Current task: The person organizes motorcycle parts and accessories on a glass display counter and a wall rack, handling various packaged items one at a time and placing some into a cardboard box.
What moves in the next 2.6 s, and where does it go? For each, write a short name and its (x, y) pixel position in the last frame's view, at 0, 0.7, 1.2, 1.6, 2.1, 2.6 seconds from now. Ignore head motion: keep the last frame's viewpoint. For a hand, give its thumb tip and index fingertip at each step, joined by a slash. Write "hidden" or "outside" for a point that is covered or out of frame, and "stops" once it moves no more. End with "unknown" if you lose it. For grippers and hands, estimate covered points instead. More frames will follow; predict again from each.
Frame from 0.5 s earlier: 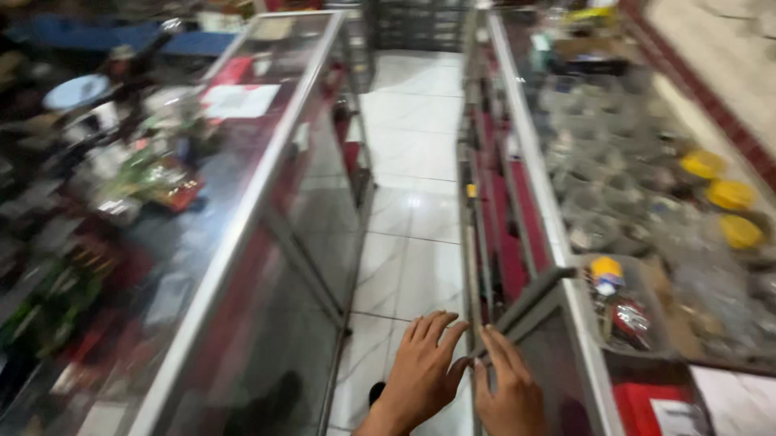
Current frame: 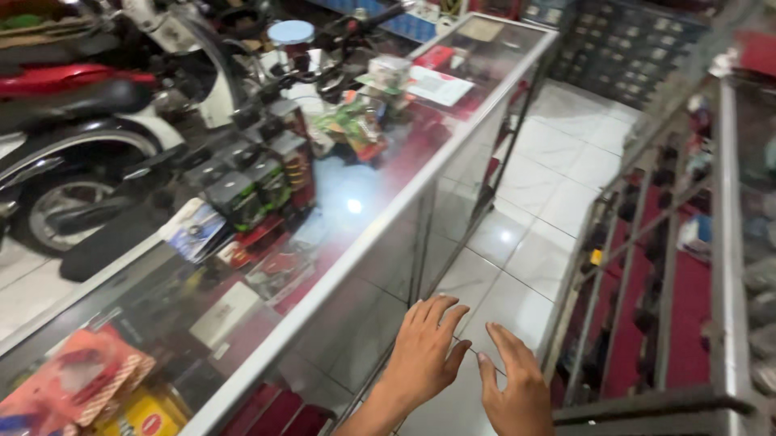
left hand: (467, 343)/(465, 306) (278, 296)/(258, 281) (223, 275)/(199, 263) (193, 253)/(184, 243) (204, 249)/(201, 249) (209, 251)/(204, 243)
right hand: (482, 354)/(491, 322) (306, 278)/(302, 258) (217, 246)/(179, 221) (232, 257)/(203, 239) (225, 262)/(206, 246) (230, 257)/(213, 228)

